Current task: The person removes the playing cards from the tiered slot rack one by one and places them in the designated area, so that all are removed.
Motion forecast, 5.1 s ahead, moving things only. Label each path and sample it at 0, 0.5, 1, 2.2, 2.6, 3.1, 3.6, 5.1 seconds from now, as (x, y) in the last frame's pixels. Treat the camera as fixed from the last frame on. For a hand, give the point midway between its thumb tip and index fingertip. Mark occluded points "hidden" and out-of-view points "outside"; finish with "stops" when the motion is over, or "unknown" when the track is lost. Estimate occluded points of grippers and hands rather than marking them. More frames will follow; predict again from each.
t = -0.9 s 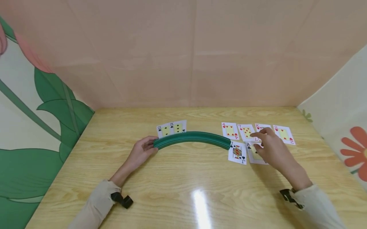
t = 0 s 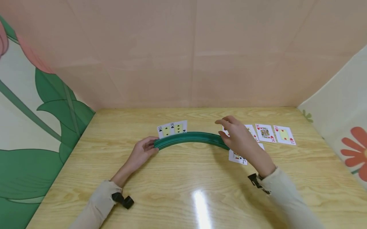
three of spades playing card: (180, 127) (180, 127) (180, 127) (179, 130) (180, 131) (180, 130) (182, 129) (196, 129)
right hand: (224, 128) (203, 122) (192, 120) (189, 128) (190, 129) (190, 128) (193, 124) (209, 128)

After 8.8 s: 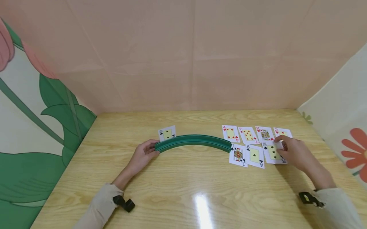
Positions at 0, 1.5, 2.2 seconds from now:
right hand: (282, 146) (279, 155) (275, 148)

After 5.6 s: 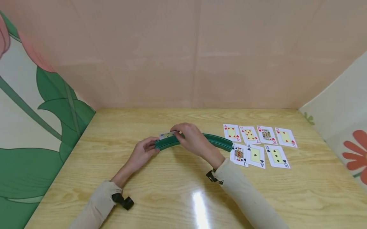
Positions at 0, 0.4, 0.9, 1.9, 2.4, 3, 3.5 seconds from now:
two of spades playing card: (168, 135) (168, 135) (171, 134) (176, 128) (175, 126) (182, 127) (193, 132)
right hand: (179, 133) (180, 133) (182, 131) (186, 120) (186, 122) (193, 124) (206, 129)

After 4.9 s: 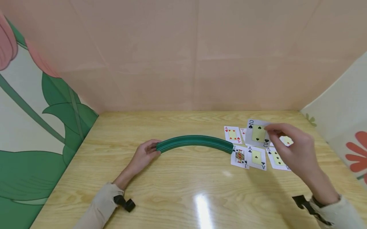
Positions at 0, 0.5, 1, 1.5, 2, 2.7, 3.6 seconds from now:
two of spades playing card: (259, 134) (282, 132) (288, 138) (293, 146) (298, 155) (298, 158) (298, 159)
right hand: (276, 131) (299, 129) (299, 135) (300, 141) (303, 149) (301, 157) (302, 158)

